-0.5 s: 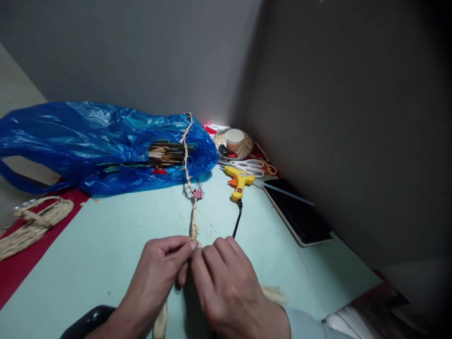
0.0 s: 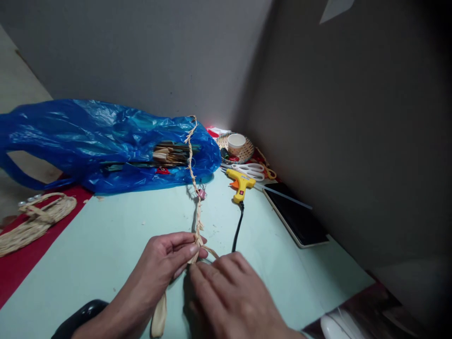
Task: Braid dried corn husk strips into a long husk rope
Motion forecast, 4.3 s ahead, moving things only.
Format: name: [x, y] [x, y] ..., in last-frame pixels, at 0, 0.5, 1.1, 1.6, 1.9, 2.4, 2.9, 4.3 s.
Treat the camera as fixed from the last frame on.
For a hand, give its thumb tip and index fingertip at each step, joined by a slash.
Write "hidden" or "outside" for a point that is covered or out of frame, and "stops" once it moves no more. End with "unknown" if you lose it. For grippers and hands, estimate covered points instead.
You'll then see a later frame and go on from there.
left hand: [205, 242]/[208, 244] [203, 244]/[199, 233] [197, 258]/[203, 260] unknown
right hand: [202, 284]/[191, 268] [199, 239]/[202, 254] [209, 244]/[210, 258] [206, 243]/[204, 259] [209, 245]/[200, 258] [214, 248]/[211, 262] [216, 252]/[216, 267] [215, 234]/[208, 242]

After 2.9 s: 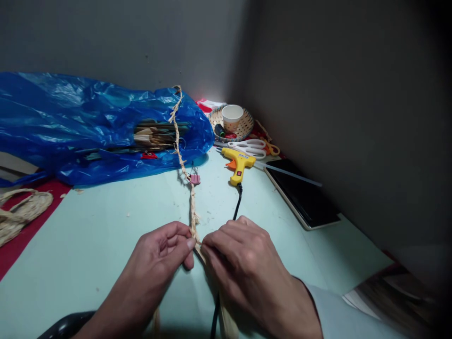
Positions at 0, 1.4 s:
right hand: [206, 247]/[208, 261] [206, 224]/[199, 233]

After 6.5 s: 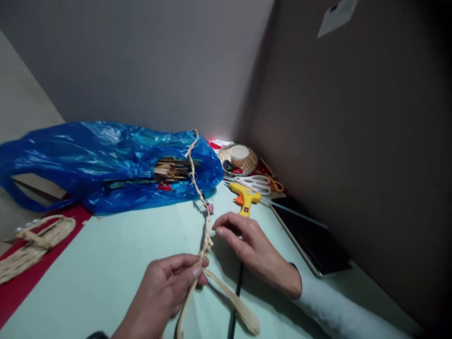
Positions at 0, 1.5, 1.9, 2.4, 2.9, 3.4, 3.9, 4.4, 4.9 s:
braided corn husk rope: [208, 224] [187, 217] [183, 213] [202, 178] [204, 179] [201, 181] [191, 189] stops
pink binder clip: [210, 208] [203, 210] [200, 209] [200, 208] [199, 208] [200, 211] [206, 209] stops
left hand: [214, 261]/[210, 274] [162, 250]/[155, 245] [157, 238]/[152, 234] [177, 210]/[172, 212] [193, 213]/[192, 212] [202, 217]/[201, 221] [214, 224]/[209, 231] [212, 226]/[203, 223] [207, 224]/[202, 235]
right hand: [219, 229]/[216, 237] [205, 205]/[205, 204] [203, 206]/[200, 210] [204, 203]/[202, 210] [205, 202]/[203, 211] [203, 203]/[202, 211] [217, 212]/[214, 221] [206, 225]/[206, 237] [208, 226]/[209, 242]

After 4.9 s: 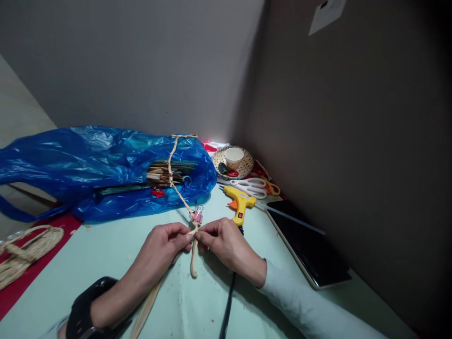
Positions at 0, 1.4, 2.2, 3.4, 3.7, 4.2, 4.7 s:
braided corn husk rope: [181, 197] [197, 193] [194, 192] [190, 196] [187, 198] [183, 196] [183, 198]
left hand: [196, 233]/[191, 245] [206, 269]/[206, 270] [204, 226]/[201, 239] [202, 228]/[195, 244] [201, 233]/[197, 244] [200, 234]/[202, 233] [204, 234]/[200, 227]
right hand: [198, 235]/[199, 252] [200, 237]/[204, 251] [203, 231]/[200, 246] [205, 237]/[204, 250] [205, 239]/[204, 251] [196, 246]/[197, 257] [200, 239]/[199, 250]

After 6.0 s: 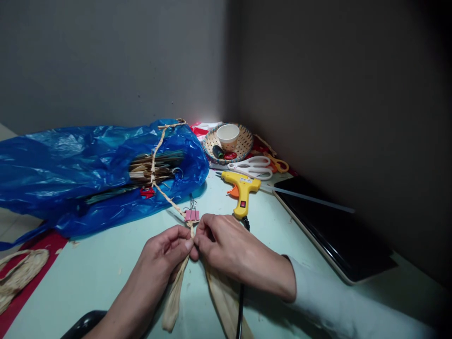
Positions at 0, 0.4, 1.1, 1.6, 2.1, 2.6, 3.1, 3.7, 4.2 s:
left hand: [200, 242]/[195, 243] [195, 241]/[189, 253] [185, 286]/[205, 259] [200, 236]/[197, 224] [199, 232]/[193, 240] [195, 232]/[190, 240] [196, 240]/[186, 238] [196, 230]/[185, 247] [189, 227]/[182, 242]
right hand: [201, 237]/[200, 246] [195, 237]/[196, 245] [195, 242]/[194, 245] [195, 237]/[196, 244] [203, 241]/[198, 254] [202, 237]/[200, 249] [201, 240]/[204, 251] [199, 228]/[200, 239] [206, 209]/[205, 222]

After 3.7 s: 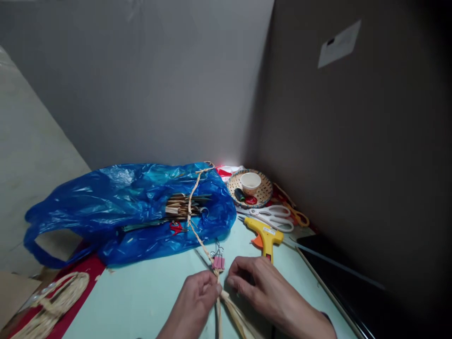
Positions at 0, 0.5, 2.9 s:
left hand: [230, 281]/[216, 297] [224, 277]/[216, 291] [232, 284]/[225, 295]
right hand: [232, 279]/[231, 291] [238, 260]/[236, 273] [233, 211]/[229, 204]

